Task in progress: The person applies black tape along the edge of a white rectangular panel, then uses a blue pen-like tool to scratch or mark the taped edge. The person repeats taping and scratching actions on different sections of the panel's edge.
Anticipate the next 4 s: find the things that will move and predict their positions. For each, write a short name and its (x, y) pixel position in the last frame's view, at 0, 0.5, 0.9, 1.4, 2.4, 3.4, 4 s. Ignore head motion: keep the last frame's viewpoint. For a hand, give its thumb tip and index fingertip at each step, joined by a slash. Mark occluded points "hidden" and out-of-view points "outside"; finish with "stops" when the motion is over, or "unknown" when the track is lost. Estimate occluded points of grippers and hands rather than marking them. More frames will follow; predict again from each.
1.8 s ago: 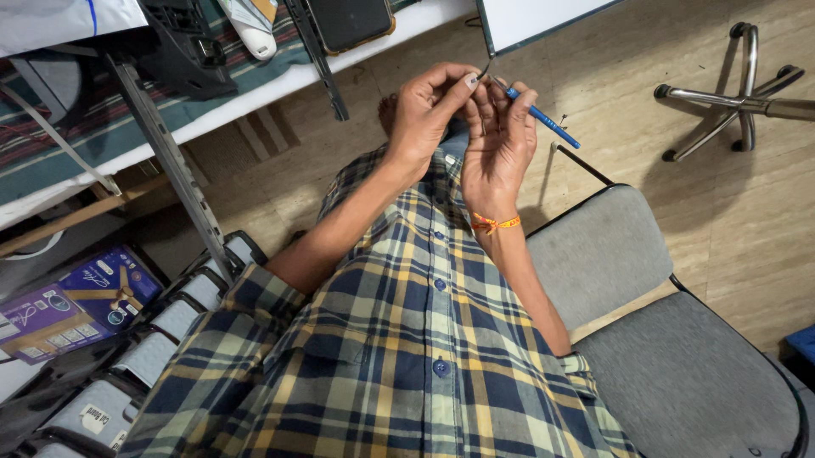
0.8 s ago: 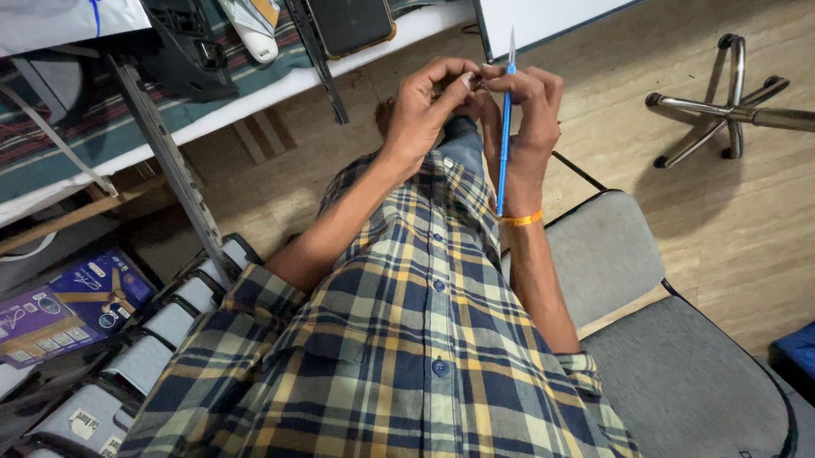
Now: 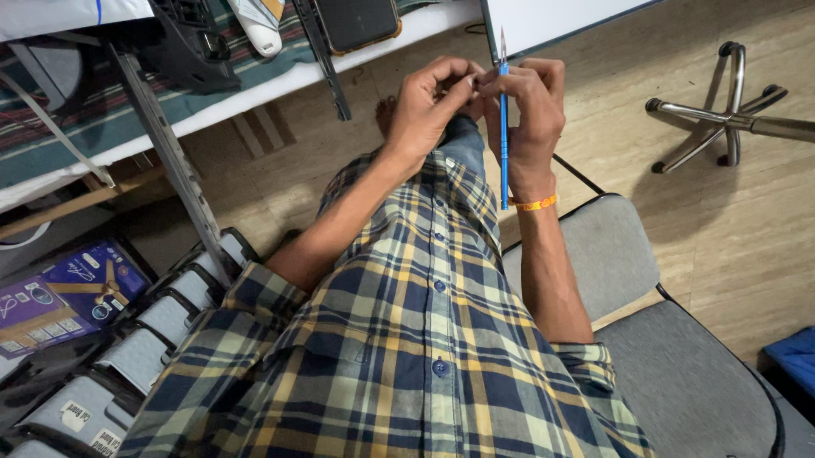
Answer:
blue craft knife: (504, 125) (516, 127) (545, 110) (544, 105) (512, 173) (526, 161) (523, 156)
left hand: (472, 81)/(483, 79) (474, 77)/(482, 77) (467, 81)/(485, 79) (485, 71)/(482, 47) (488, 52)/(480, 45) stops
right hand: (476, 88)/(489, 89) (500, 83)/(512, 88) (525, 65)/(546, 63) (520, 59)/(542, 57) (494, 135)/(505, 121) (504, 123)/(513, 113) (499, 120)/(505, 111)

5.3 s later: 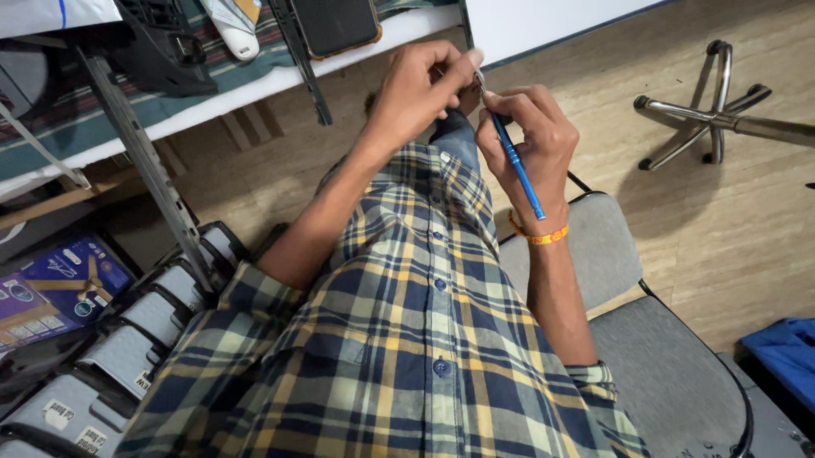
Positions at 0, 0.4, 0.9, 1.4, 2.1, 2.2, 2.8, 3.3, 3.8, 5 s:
blue craft knife: (512, 150) (516, 150) (554, 113) (679, 68) (541, 146) (538, 147) (528, 153) (523, 155) (560, 141) (629, 57)
left hand: (476, 56)/(465, 82) (471, 57)/(467, 75) (466, 59)/(467, 73) (466, 81)/(462, 93) (458, 74)/(451, 87) (458, 76)/(453, 87) (460, 77)/(455, 90) (462, 78)/(458, 89) (457, 78)/(452, 87) (440, 84)/(434, 101)
right hand: (486, 114)/(491, 98) (492, 111)/(493, 97) (505, 98)/(504, 84) (578, 70)/(586, 75) (505, 113)/(508, 102) (502, 113)/(505, 103) (499, 118)/(503, 106) (496, 118)/(501, 104) (509, 106)/(506, 100) (591, 74)/(655, 5)

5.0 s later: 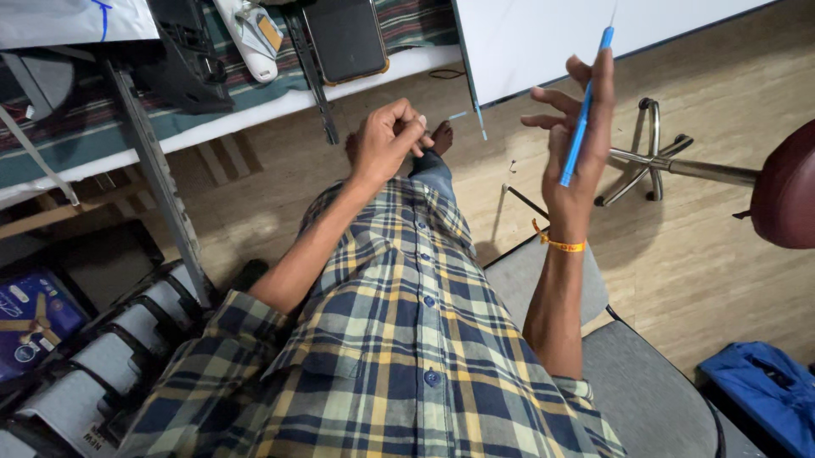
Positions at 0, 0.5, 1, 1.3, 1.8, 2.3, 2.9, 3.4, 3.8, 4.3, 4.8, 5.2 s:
blue craft knife: (587, 99) (567, 85) (529, 98) (561, 98) (529, 123) (575, 147) (607, 157) (620, 153) (630, 157) (633, 139) (604, 96) (587, 120)
left hand: (423, 118)/(417, 133) (449, 112)/(438, 131) (453, 101)/(453, 120) (453, 99)/(453, 118) (445, 98)/(442, 119) (441, 146)/(424, 152) (485, 156)/(478, 166) (447, 119)/(447, 126) (426, 66)/(416, 67) (402, 82)/(405, 68) (413, 131)/(417, 140) (475, 126)/(471, 131)
right hand: (556, 113)/(607, 59) (529, 92)/(545, 75) (504, 103)/(502, 93) (534, 95)/(542, 87) (503, 126)/(504, 120) (545, 145)/(561, 136) (583, 154)/(599, 148) (600, 154)/(614, 146) (613, 160)/(625, 150) (615, 144)/(628, 134) (601, 98)/(599, 83) (584, 123)/(581, 111)

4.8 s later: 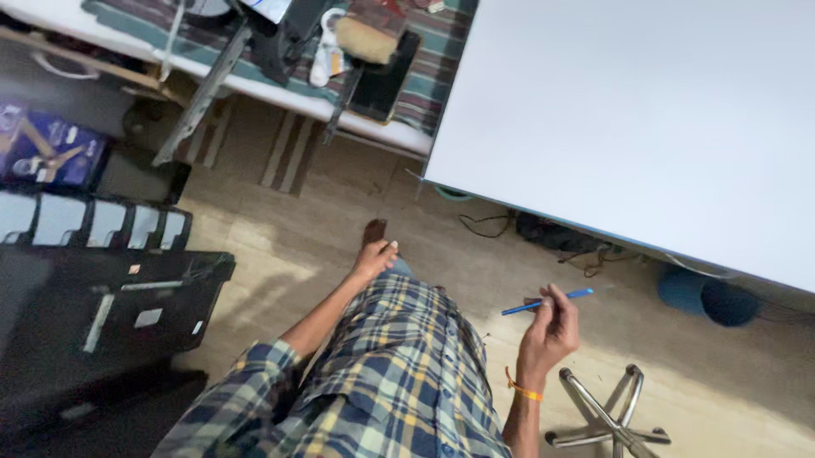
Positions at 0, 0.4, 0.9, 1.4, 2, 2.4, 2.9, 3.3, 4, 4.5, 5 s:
blue craft knife: (551, 300) (526, 309) (542, 351) (564, 347) (659, 353) (615, 297) (603, 308) outside outside outside outside
white rectangular panel: (637, 125) (637, 125) (637, 125) (637, 125) (637, 125) (668, 134) (641, 142) outside outside (617, 111) (600, 109)
left hand: (402, 236)/(403, 248) (449, 264)/(447, 269) (500, 287)/(499, 294) (525, 301)/(520, 308) (668, 265)/(655, 266) outside/(724, 9) (737, 14)/(689, 25) outside (587, 74)/(582, 108) (570, 215)/(573, 213) (573, 222)/(566, 225)
right hand: (549, 301)/(552, 287) (526, 311)/(527, 299) (543, 351)/(548, 341) (572, 349)/(578, 337) (690, 349)/(691, 336) (659, 292)/(639, 284) (643, 303)/(637, 301) outside outside outside outside

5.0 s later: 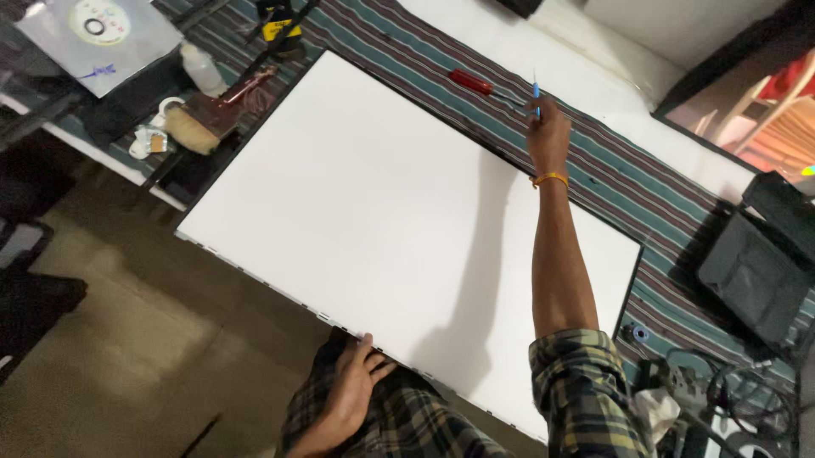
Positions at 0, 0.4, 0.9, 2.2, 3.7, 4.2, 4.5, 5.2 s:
blue craft knife: (536, 99) (547, 170) stops
white rectangular panel: (414, 235) (401, 229) (414, 240) (428, 247) stops
black tape roll: (754, 440) (754, 440) (754, 440) (410, 315) (324, 240) (307, 243) (315, 253) (307, 246)
left hand: (366, 335)/(372, 334) (366, 341)/(384, 353) (375, 351)/(388, 367) (323, 334)/(338, 320) (267, 142)/(271, 157) (260, 126)/(273, 143) (257, 128)/(262, 147) (247, 130)/(249, 138)
right hand: (530, 112)/(524, 104) (569, 171)/(559, 155) outside (343, 377)/(363, 345) (289, 159)/(311, 154) (269, 155)/(300, 161) (278, 164)/(309, 168) (274, 145)/(293, 146)

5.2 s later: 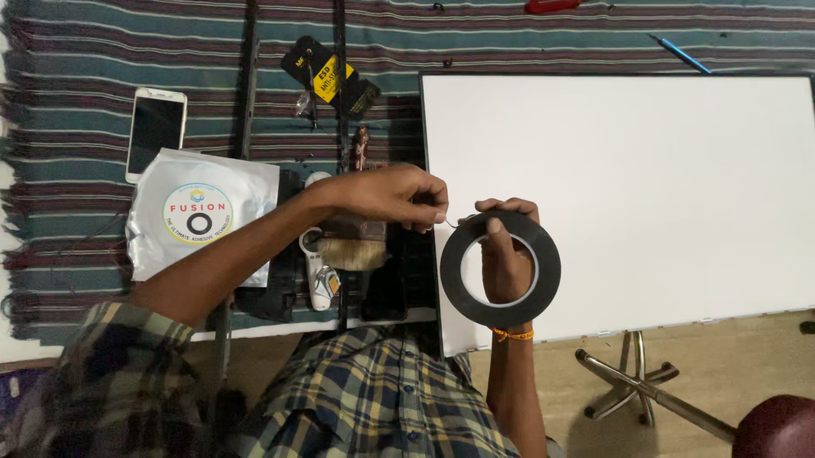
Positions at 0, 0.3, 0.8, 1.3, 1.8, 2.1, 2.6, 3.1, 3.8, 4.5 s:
black tape roll: (499, 268) (467, 247) (444, 175) (442, 160) (437, 165) (432, 172) (429, 175) (427, 173) stops
left hand: (443, 218)/(433, 221) (426, 156)/(422, 161) (430, 61)/(425, 58) (441, 75)/(436, 80) (437, 65)/(426, 68) (433, 71)/(422, 72) (424, 63)/(420, 72) (421, 62)/(418, 74) (416, 79)/(412, 86) (407, 80)/(406, 95)
right hand: (494, 219)/(504, 206) (440, 199)/(450, 191) (426, 124)/(429, 107) (421, 110)/(431, 83) (426, 111)/(428, 103) (422, 122)/(424, 116) (422, 124)/(421, 120) (421, 122)/(420, 119) (417, 121)/(416, 117) (414, 121)/(415, 116)

